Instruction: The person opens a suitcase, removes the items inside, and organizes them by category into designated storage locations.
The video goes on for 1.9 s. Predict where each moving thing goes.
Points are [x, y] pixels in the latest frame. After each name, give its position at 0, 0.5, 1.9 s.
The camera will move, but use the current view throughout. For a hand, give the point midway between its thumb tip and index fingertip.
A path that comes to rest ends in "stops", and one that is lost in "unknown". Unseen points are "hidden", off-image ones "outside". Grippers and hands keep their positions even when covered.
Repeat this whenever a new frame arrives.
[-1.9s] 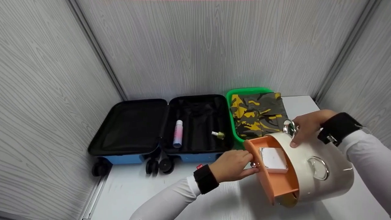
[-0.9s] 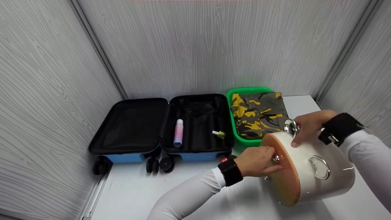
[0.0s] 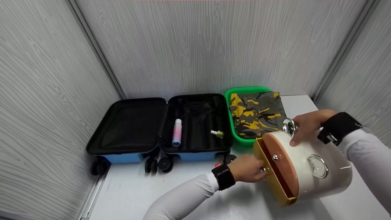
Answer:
left hand: [259, 169] [250, 171] [219, 129]

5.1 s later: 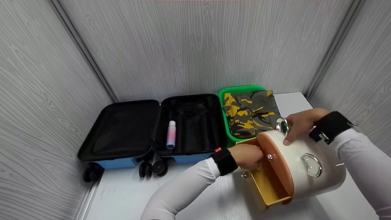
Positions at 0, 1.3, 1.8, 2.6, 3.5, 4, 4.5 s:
left hand: [254, 162] [243, 172] [256, 167] [256, 172] [255, 175] [254, 175] [251, 177]

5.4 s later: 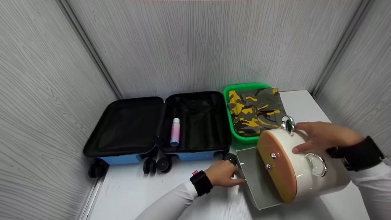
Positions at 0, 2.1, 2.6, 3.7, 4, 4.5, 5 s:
pink and blue spray can: [175, 132] hidden [205, 117] [259, 180] [259, 179] [259, 180] [261, 175]
left hand: [236, 173] [177, 119] [199, 115] [251, 168] [250, 167] [253, 164] [232, 161]

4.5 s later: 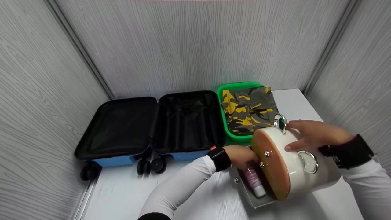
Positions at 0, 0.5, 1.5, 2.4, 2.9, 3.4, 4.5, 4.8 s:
white cosmetic organizer with colored drawers: [293, 163] [292, 162] [295, 161] [296, 161] [299, 160] [306, 155] [322, 131] [322, 121]
left hand: [247, 162] [226, 160] [247, 172] [255, 171] [259, 171] [270, 173] [212, 145] [210, 147]
right hand: [283, 138] [282, 137] [285, 137] [284, 135] [283, 135] [288, 142] [315, 123] [320, 117]

